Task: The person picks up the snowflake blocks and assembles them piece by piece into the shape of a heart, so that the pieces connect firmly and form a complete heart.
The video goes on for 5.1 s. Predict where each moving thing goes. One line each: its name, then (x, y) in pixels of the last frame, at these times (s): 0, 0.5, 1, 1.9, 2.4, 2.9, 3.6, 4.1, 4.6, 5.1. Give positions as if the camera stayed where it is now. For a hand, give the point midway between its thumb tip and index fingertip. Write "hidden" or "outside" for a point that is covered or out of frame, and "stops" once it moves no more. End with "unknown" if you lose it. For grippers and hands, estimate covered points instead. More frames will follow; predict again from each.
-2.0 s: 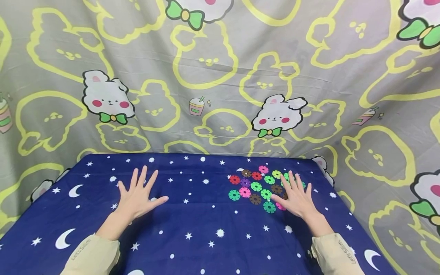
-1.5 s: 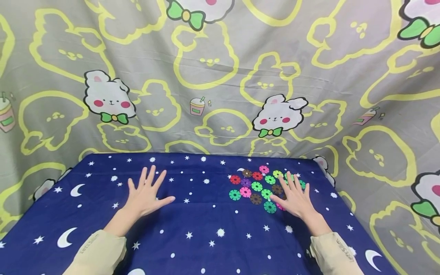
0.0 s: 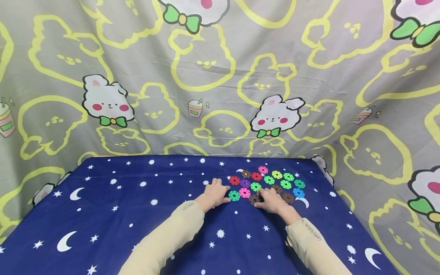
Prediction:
dark green snowflake block: (234, 196) (235, 197) (236, 199) (241, 187) (242, 186) (240, 184) (234, 179) (228, 182) (227, 185) (223, 183)
brown snowflake block: (254, 199) (255, 204) (254, 207) (256, 190) (254, 189) (252, 187) (243, 185) (235, 190) (233, 192) (229, 190)
pink snowflake block: (245, 193) (245, 193) (245, 193) (245, 193) (245, 193) (245, 193) (245, 193) (245, 193) (244, 193) (242, 179)
left hand: (230, 197) (233, 199) (234, 199) (242, 190) (244, 187) (243, 185) (235, 182) (231, 182) (230, 183) (226, 180)
right hand: (257, 203) (258, 207) (258, 209) (256, 190) (254, 188) (252, 185) (250, 183) (249, 192) (248, 196) (245, 180)

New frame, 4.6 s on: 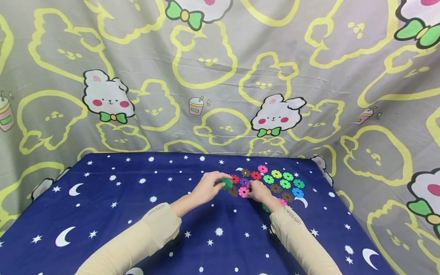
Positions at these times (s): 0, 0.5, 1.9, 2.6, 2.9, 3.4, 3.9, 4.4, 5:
dark green snowflake block: (227, 183) (223, 182) (224, 182) (223, 185) (222, 185) (226, 181) (229, 175) (231, 184) (229, 192)
brown snowflake block: (233, 191) (229, 189) (226, 190) (225, 191) (227, 189) (232, 184) (236, 180) (242, 182) (236, 187)
pink snowflake block: (243, 192) (242, 178) (234, 180) (232, 182) (231, 182) (235, 181) (233, 166) (229, 174) hidden
left hand: (230, 182) (226, 179) (226, 181) (225, 183) (223, 184) (229, 182) (228, 172) (228, 173) (238, 190)
right hand: (248, 194) (245, 179) (236, 178) (235, 182) (233, 183) (238, 180) (241, 183) (246, 183) (244, 186)

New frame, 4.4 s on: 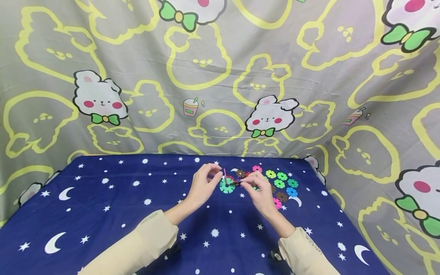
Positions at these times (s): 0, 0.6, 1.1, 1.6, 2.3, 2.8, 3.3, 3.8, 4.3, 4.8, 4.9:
dark green snowflake block: (227, 185) (225, 193) (221, 191) (221, 191) (222, 192) hidden hidden hidden (225, 194) (221, 201) (221, 201)
brown snowflake block: (237, 183) (232, 187) (224, 184) (225, 182) (228, 184) (231, 180) (230, 181) (232, 175) (230, 187) (225, 193) (225, 193)
pink snowflake block: (225, 175) hidden hidden hidden hidden hidden hidden hidden hidden (216, 198) (216, 198)
dark green snowflake block: (263, 206) (263, 206) (263, 206) (260, 203) (243, 183) (240, 182) (237, 184) (240, 173) (237, 179) (232, 185) (232, 185)
left hand: (223, 174) (233, 190) (231, 187) (230, 184) (231, 186) (232, 181) (231, 180) (234, 176) (232, 174) (233, 181) (233, 181)
right hand: (242, 184) (239, 186) (261, 205) (260, 204) (243, 181) (240, 179) (238, 179) (243, 171) (242, 178) (237, 184) (237, 183)

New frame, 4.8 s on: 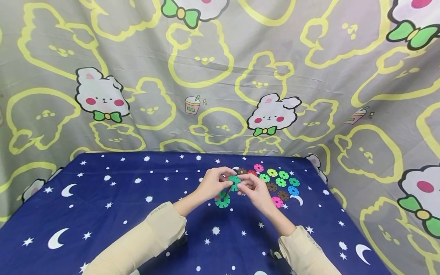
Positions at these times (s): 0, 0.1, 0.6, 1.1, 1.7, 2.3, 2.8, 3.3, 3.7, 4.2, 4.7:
light green snowflake block: (261, 192) (261, 192) (261, 192) (262, 195) (252, 184) (239, 185) (239, 183) stops
right hand: (238, 183) (239, 182) (256, 178) (262, 196) (252, 182) (239, 180) (240, 181) (240, 180) (239, 180) (242, 177) (242, 177)

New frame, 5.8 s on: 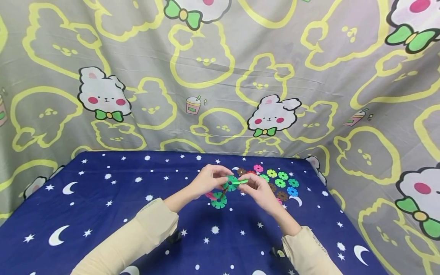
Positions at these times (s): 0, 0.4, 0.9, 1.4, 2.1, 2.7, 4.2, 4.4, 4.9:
dark green snowflake block: (219, 200) (218, 200) (216, 200) (216, 199) (214, 200) (218, 201) (198, 190) (214, 192) (222, 195)
brown snowflake block: (224, 192) (224, 193) (221, 193) (221, 192) (221, 195) (222, 195) (202, 183) (217, 185) (224, 191)
pink snowflake block: (210, 196) (210, 196) (208, 195) (209, 196) (208, 198) (211, 199) (191, 191) (206, 194) (215, 197)
dark green snowflake block: (232, 183) (231, 184) (229, 184) (229, 183) (230, 187) (230, 184) (210, 173) (226, 176) (233, 181)
light green snowflake block: (241, 182) (240, 183) (238, 183) (239, 184) (239, 187) (241, 184) (265, 179) (247, 184) (240, 185)
left hand: (231, 179) (231, 180) (229, 180) (230, 181) (232, 183) (234, 183) (215, 174) (228, 175) (236, 179)
right hand: (239, 184) (239, 185) (238, 186) (238, 186) (234, 188) (235, 187) (259, 178) (242, 185) (234, 178)

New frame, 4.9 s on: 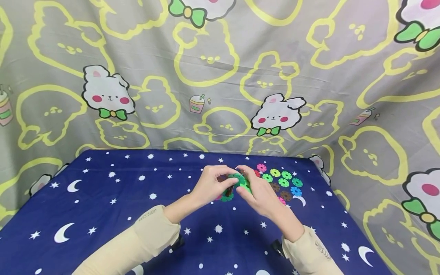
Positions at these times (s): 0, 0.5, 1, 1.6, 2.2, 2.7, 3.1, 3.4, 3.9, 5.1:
dark green snowflake block: (226, 196) (234, 196) (231, 188) hidden hidden (214, 191) (213, 192) (214, 192) (219, 196) (216, 201)
brown snowflake block: (229, 191) (234, 191) (230, 183) (227, 182) hidden hidden hidden hidden (217, 192) (215, 195)
pink snowflake block: (219, 197) (227, 197) (222, 190) (217, 182) (209, 189) (202, 194) (201, 194) (202, 195) (206, 198) (203, 202)
dark green snowflake block: (237, 181) (243, 180) (235, 173) (229, 175) (227, 176) (214, 176) (214, 172) (215, 173) (219, 176) (217, 178)
light green snowflake block: (245, 186) (250, 186) (246, 177) (241, 176) (237, 178) (224, 177) (223, 174) (224, 175) (228, 178) (226, 183)
magenta snowflake block: (282, 201) (282, 201) (282, 201) (282, 201) (282, 201) (282, 201) (280, 204) (266, 187) (251, 180) (238, 178)
left hand: (240, 179) (246, 179) (238, 171) (234, 174) (242, 179) (229, 180) (229, 176) (230, 177) (234, 181) (232, 185)
right hand: (239, 178) (243, 176) (247, 178) (246, 176) (244, 180) (264, 185) (281, 204) (269, 190) (251, 179) (236, 180)

